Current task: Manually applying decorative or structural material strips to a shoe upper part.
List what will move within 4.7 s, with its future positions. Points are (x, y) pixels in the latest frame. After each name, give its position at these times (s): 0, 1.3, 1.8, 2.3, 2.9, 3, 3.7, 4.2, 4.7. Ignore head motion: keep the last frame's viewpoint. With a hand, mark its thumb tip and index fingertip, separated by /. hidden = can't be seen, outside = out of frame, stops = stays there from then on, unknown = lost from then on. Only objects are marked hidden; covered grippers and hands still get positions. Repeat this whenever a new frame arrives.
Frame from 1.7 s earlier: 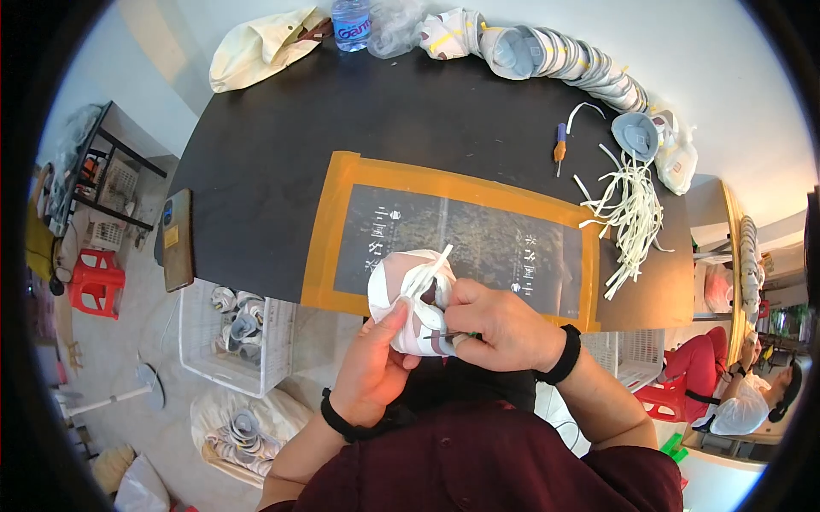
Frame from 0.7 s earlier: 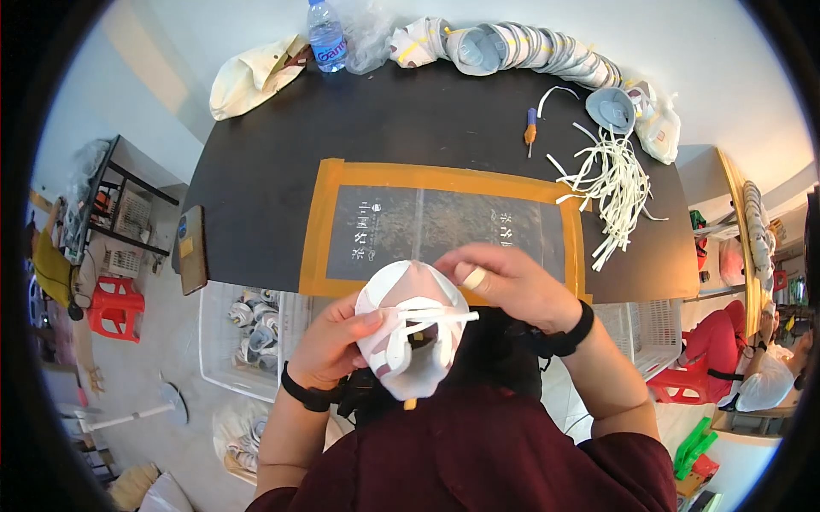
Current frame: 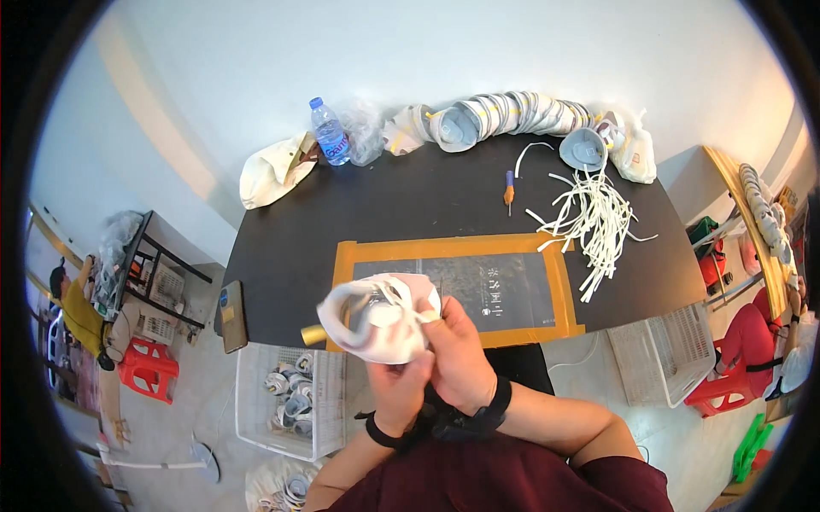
white and pink laced shoe upper: (381, 317) (422, 336) (419, 337) (401, 324) (401, 326) (401, 326) (401, 326) (402, 315) (398, 310)
green-handled lacing awl: hidden (461, 337) (458, 338) (445, 344) (434, 343) (434, 343) (431, 341) hidden hidden
left hand: (405, 343)/(386, 305) (421, 344)/(418, 314) (422, 349)/(414, 321) (411, 338)/(400, 315) (410, 343)/(401, 322) (411, 342)/(402, 321) (410, 340)/(404, 323) (413, 331)/(414, 316) (408, 322)/(409, 309)
right hand: (423, 305)/(413, 306) (441, 344)/(442, 338) (439, 350)/(442, 342) (445, 352)/(445, 349) (438, 353)/(436, 344) (439, 353)/(436, 343) (440, 352)/(436, 343) (433, 333)/(437, 324) (415, 321)/(422, 314)

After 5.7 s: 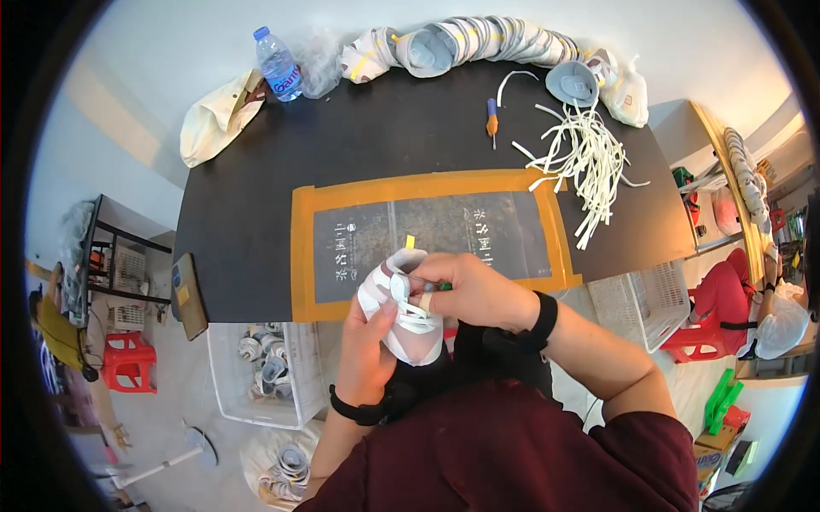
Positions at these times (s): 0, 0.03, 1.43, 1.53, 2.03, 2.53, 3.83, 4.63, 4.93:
white and pink laced shoe upper: (404, 308) (403, 308) (413, 340) (416, 342) (428, 313) (431, 330) (429, 326) (433, 315) (436, 321)
green-handled lacing awl: (442, 287) (440, 286) hidden hidden hidden (478, 313) (462, 301) hidden hidden
left hand: (395, 305)/(396, 271) (395, 304)/(395, 270) (352, 365)/(391, 326) (365, 354)/(395, 311) (404, 332)/(399, 286) (409, 323)/(417, 288) (413, 319)/(420, 290) (417, 349)/(409, 303) (421, 358)/(413, 308)
right hand: (421, 303)/(412, 296) (421, 302)/(412, 295) (467, 327)/(448, 332) (466, 334)/(443, 331) (476, 309)/(449, 309) (454, 318)/(441, 302) (440, 302)/(436, 293) (479, 321)/(465, 316) (481, 323)/(461, 313)

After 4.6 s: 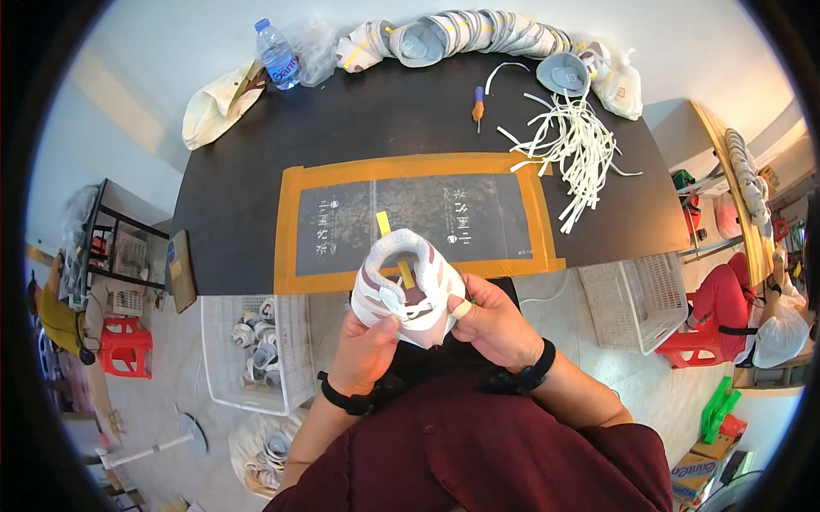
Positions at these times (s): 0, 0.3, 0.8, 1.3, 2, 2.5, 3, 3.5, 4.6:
white and pink laced shoe upper: (407, 288) (410, 294) (398, 284) (398, 286) (402, 297) (398, 292) (412, 282) (416, 292) (422, 307)
green-handled lacing awl: hidden hidden (451, 312) (436, 319) (453, 327) (485, 307) (477, 311) (469, 315) hidden
left hand: (389, 322)/(387, 277) (392, 330)/(389, 282) (395, 315)/(388, 275) (405, 325)/(400, 289) (412, 330)/(413, 302) (386, 322)/(383, 280) (372, 317)/(363, 291) (394, 324)/(395, 312) (413, 334)/(401, 329)
right hand: (453, 296)/(440, 292) (455, 297)/(436, 287) (441, 310)/(449, 290) (424, 326)/(432, 313) (432, 342)/(440, 330) (455, 309)/(456, 296) (450, 301)/(433, 284) (441, 323)/(424, 299) (437, 328)/(419, 304)

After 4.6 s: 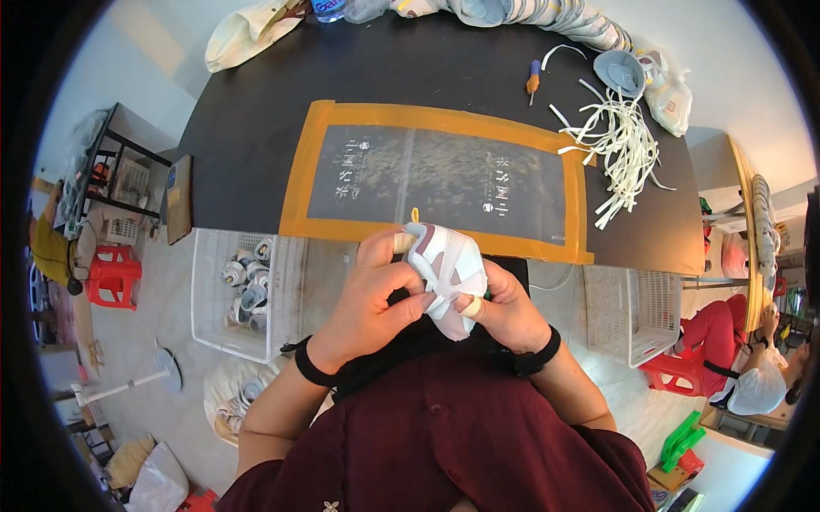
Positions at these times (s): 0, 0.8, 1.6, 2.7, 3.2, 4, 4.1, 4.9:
white and pink laced shoe upper: (445, 275) (429, 284) (440, 280) (417, 313) (442, 308) (433, 286) (438, 286) (427, 312)
green-handled lacing awl: hidden (474, 303) hidden (503, 300) (489, 313) (469, 332) (468, 326) (454, 323)
left hand: (430, 303)/(417, 295) (414, 306)/(394, 306) (400, 307)/(395, 292) (375, 266)/(380, 262) (414, 323)/(408, 311) (406, 300)/(411, 276) (411, 300)/(416, 283) (412, 323)/(415, 317)
right hand: (458, 301)/(441, 271) (438, 309)/(430, 285) (454, 296)/(440, 270) (473, 295)/(464, 280) (458, 323)/(475, 261) (454, 327)/(448, 309) (449, 323)/(441, 308) (433, 329)/(429, 328)

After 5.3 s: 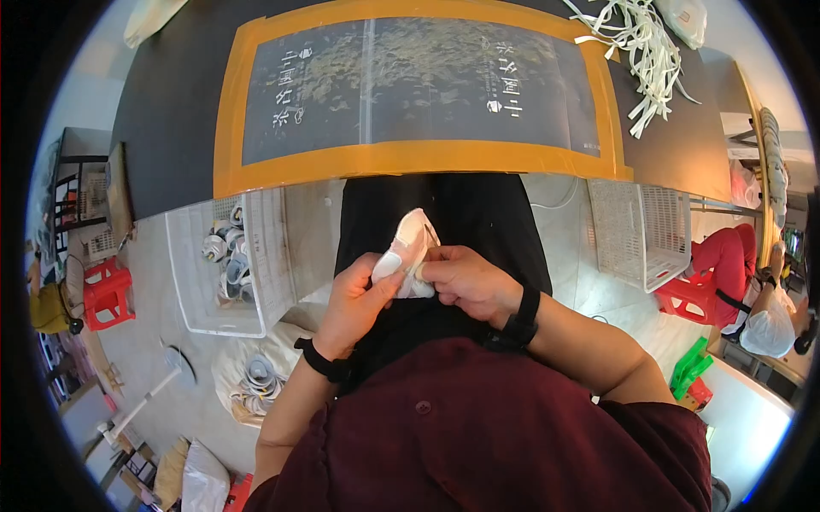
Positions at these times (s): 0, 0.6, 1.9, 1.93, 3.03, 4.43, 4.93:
white and pink laced shoe upper: (407, 256) (413, 256) (411, 285) (411, 284) (404, 126) (431, 94) (429, 95)
green-handled lacing awl: (436, 242) (435, 244) (490, 269) (491, 267) (483, 165) hidden hidden
left hand: (398, 277)/(397, 272) (405, 280)/(403, 278) (368, 250)/(376, 251) (365, 249)/(374, 250) (378, 128)/(341, 99) (391, 93)/(414, 63) (407, 71)/(414, 64)
right hand: (419, 273)/(410, 271) (416, 273)/(407, 269) (472, 290)/(434, 267) (473, 287)/(437, 266) (449, 158)/(442, 116) (454, 143)/(449, 122) (433, 140)/(443, 109)

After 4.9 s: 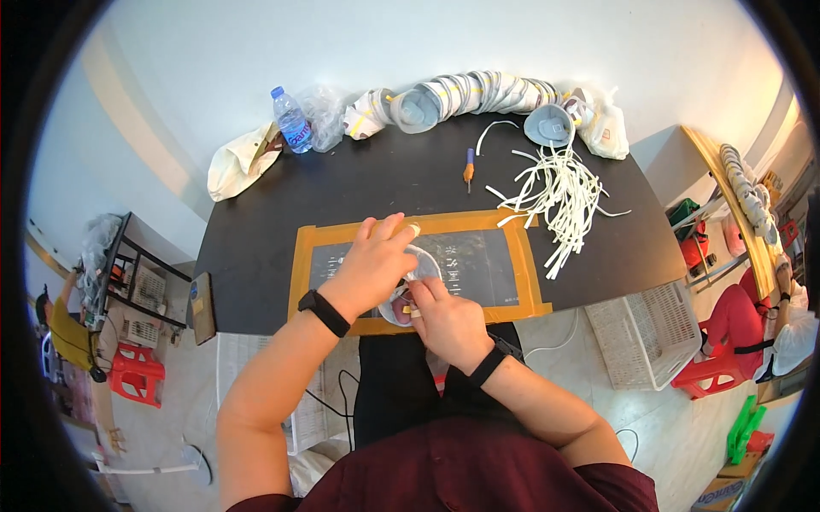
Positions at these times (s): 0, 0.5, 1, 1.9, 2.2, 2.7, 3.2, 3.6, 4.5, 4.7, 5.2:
white and pink laced shoe upper: (410, 285) (404, 282) (404, 280) (395, 283) (392, 282) (386, 284) (388, 282) (388, 283) (391, 284) stops
left hand: (398, 271)/(401, 266) (396, 272)/(396, 264) (404, 267)/(397, 262) (396, 263)/(391, 260) (393, 265)/(385, 263) (386, 266)/(379, 265) (386, 265)/(377, 264) (385, 264)/(380, 265) (366, 268)/(385, 262) (368, 277)/(384, 268) (372, 293)/(374, 283)
right hand: (414, 312)/(418, 293) (392, 328)/(412, 280) (399, 327)/(408, 276) (406, 320)/(406, 275) (403, 318)/(406, 280) (400, 320)/(401, 278) (401, 323)/(400, 278) (400, 321)/(396, 278) (401, 318)/(397, 284) (405, 324)/(393, 303) (409, 330)/(394, 304)

